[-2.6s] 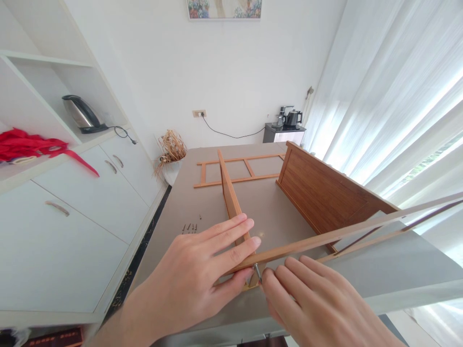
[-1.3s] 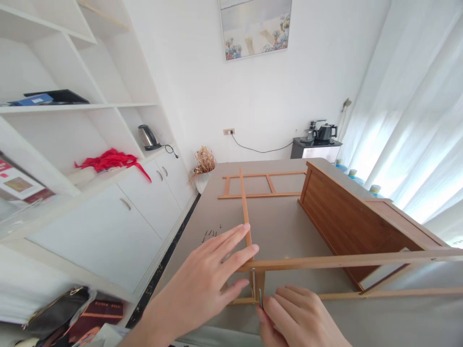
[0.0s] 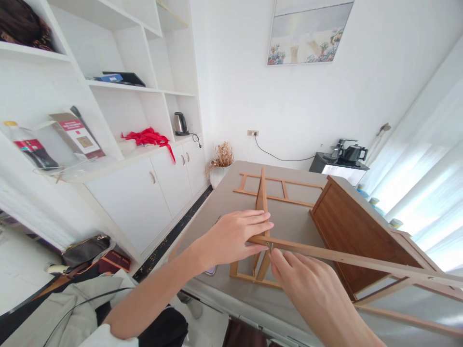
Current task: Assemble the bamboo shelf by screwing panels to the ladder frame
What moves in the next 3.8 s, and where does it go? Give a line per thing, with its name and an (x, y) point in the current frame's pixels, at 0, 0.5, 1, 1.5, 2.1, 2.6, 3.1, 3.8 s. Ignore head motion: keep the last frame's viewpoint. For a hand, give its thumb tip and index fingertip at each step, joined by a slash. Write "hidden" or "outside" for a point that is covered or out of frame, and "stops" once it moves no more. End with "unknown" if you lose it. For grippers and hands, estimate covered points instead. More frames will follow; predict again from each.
bamboo ladder frame: (376, 280) (387, 287) (383, 285) (377, 283) (375, 281) (377, 279) (383, 281) (378, 279)
left hand: (266, 250)/(273, 227) (265, 250)/(274, 227) (265, 246)/(274, 226) (264, 246)/(273, 227) (264, 246)/(273, 227) (265, 246)/(273, 227) (265, 247)/(275, 226) (253, 238)/(275, 225)
right hand: (285, 257)/(285, 275) (280, 258)/(284, 278) (279, 257)/(280, 273) (278, 258)/(278, 273) (277, 257)/(276, 272) (276, 258)/(275, 272) (278, 257)/(277, 275) (268, 256)/(271, 274)

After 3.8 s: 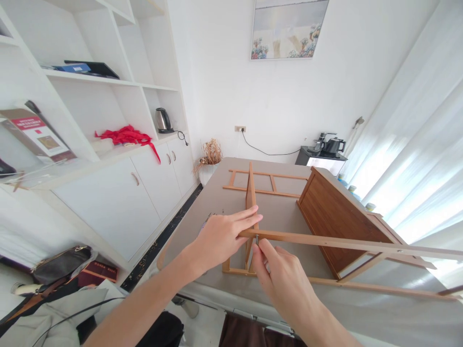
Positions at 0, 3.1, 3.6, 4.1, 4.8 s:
bamboo shelf panel: (251, 199) (251, 211) stops
bamboo ladder frame: (358, 258) (303, 254) (318, 258) (334, 263) (343, 262)
right hand: (258, 249)/(263, 266) (263, 267)/(256, 267) unknown

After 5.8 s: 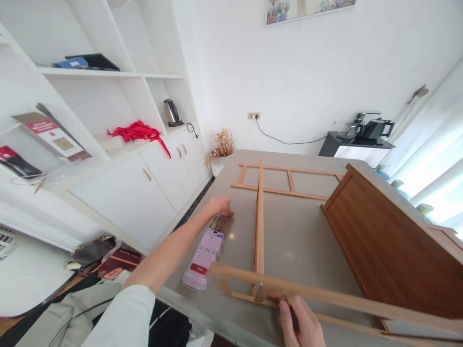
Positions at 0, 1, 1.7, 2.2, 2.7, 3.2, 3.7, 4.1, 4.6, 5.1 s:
small metal hex key: hidden (270, 308) (266, 312) hidden hidden hidden hidden hidden hidden (267, 320)
bamboo ladder frame: (383, 316) (423, 331) (401, 320) (391, 317) (387, 316) (386, 317) (387, 318) (384, 315) (388, 319) (383, 318)
dark metal screw: hidden (247, 319) (253, 312) hidden hidden hidden hidden hidden hidden hidden
left hand: (232, 215)/(228, 213) (249, 326)/(247, 327) (255, 323)/(251, 323) (253, 324)/(249, 323) (254, 317)/(250, 317) (250, 319)/(251, 319) (246, 311)/(250, 295) (244, 311)/(251, 293) (244, 311)/(253, 297) (248, 318)/(248, 321)
right hand: (280, 306)/(274, 300) (276, 324)/(270, 320) (272, 322)/(271, 332) (271, 323)/(270, 332) (271, 318)/(265, 317) (271, 318)/(265, 318) (270, 319)/(265, 319) (267, 325)/(264, 330) (269, 326)/(267, 334) (276, 335)/(265, 326)

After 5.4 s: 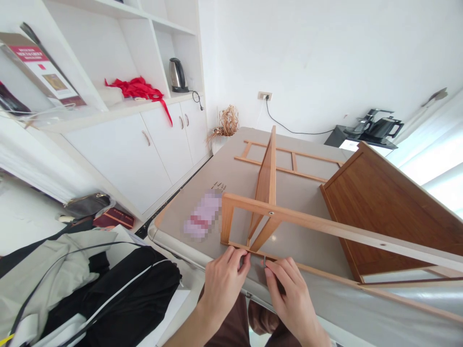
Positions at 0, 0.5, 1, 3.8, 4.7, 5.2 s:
bamboo ladder frame: (376, 260) (380, 261) (389, 264) (411, 281) stops

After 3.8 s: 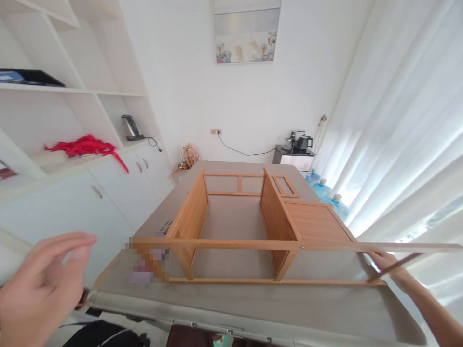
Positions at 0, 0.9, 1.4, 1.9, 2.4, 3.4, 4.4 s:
bamboo shelf panel: hidden hidden (326, 194) (307, 185) (321, 191) (356, 230) (357, 227)
bamboo ladder frame: (286, 260) (286, 260) (286, 260) (286, 260) (286, 263) (268, 264) (269, 264)

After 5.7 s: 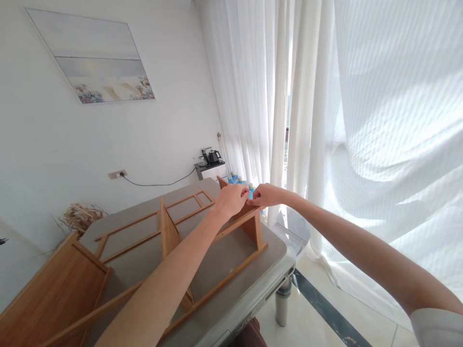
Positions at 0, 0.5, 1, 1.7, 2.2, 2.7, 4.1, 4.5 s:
bamboo shelf panel: (245, 214) (243, 208) (243, 206) (242, 207) (240, 208) (239, 209) (233, 208) (231, 208)
left hand: (247, 194)/(249, 196) (250, 196)/(252, 202) (246, 196)/(250, 198) (249, 200)/(248, 203) (249, 199)/(250, 200) (249, 198)/(247, 195) (252, 210)/(255, 209) (250, 206)/(253, 207)
right hand: (249, 204)/(264, 204) (254, 191)/(252, 191) (249, 193)/(254, 200) (246, 195)/(248, 200) (245, 192)/(254, 196) (245, 190)/(255, 195) (264, 215)/(273, 218) (260, 210)/(271, 217)

